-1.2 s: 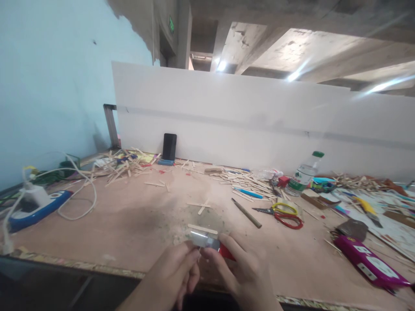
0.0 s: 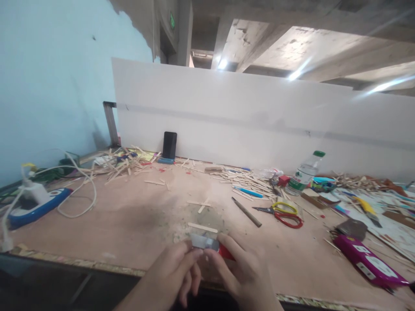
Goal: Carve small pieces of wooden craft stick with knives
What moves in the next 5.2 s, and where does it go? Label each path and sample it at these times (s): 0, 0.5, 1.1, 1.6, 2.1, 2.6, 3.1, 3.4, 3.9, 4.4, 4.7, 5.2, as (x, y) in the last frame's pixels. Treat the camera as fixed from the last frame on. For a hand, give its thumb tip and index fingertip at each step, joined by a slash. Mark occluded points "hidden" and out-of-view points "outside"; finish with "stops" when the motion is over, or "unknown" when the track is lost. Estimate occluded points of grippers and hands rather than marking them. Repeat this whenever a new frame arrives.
left hand: (206, 246)/(199, 266) (211, 253)/(203, 259) (207, 249)/(204, 265) (207, 246)/(208, 270) (214, 257)/(203, 258) (216, 261)/(211, 268) (214, 253)/(204, 275) (213, 269)/(201, 260) (219, 263)/(200, 266) (216, 254)/(215, 273) (216, 252)/(211, 283) (213, 272)/(210, 272)
right hand: (207, 248)/(214, 247) (206, 251)/(212, 248) (206, 251)/(212, 249) (206, 251)/(213, 248) (205, 252)/(212, 252) (204, 254)/(210, 249) (206, 251)/(212, 249) (203, 253)/(212, 254) (203, 255)/(211, 253) (203, 254)/(212, 254) (205, 253)/(211, 247) (203, 254)/(212, 257)

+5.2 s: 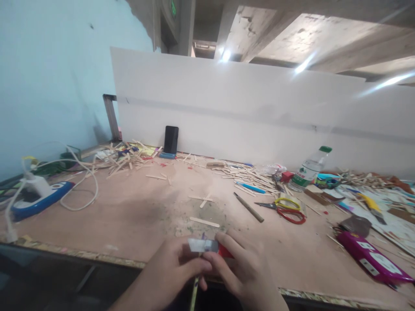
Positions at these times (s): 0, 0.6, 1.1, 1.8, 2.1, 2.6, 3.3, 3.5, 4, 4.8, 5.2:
left hand: (215, 266)/(212, 266) (216, 269)/(211, 272) (220, 264)/(214, 275) (217, 257)/(210, 271) (216, 258)/(208, 272) (219, 251)/(209, 272) (220, 256)/(208, 270) (221, 256)/(209, 273) (219, 264)/(207, 265) (213, 275)/(206, 262) (213, 274)/(208, 262)
right hand: (205, 248)/(214, 250) (203, 252)/(213, 254) (204, 250)/(215, 255) (207, 247)/(216, 247) (207, 245)/(215, 244) (206, 243)/(218, 245) (208, 245)/(215, 240) (210, 244)/(216, 239) (214, 245)/(218, 235) (208, 249)/(213, 239) (209, 251)/(213, 240)

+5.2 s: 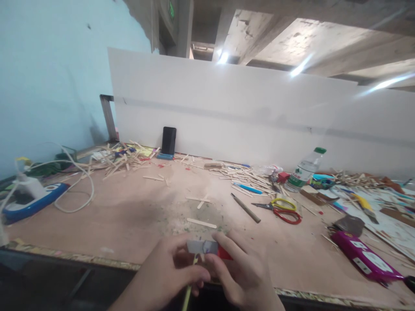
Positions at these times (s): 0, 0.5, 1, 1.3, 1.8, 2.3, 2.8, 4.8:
left hand: (209, 276)/(204, 263) (209, 272)/(198, 264) (209, 273)/(206, 258) (210, 272)/(199, 265) (208, 272)/(198, 266) (208, 272)/(196, 266) (209, 271)/(200, 263) (208, 268)/(207, 267)

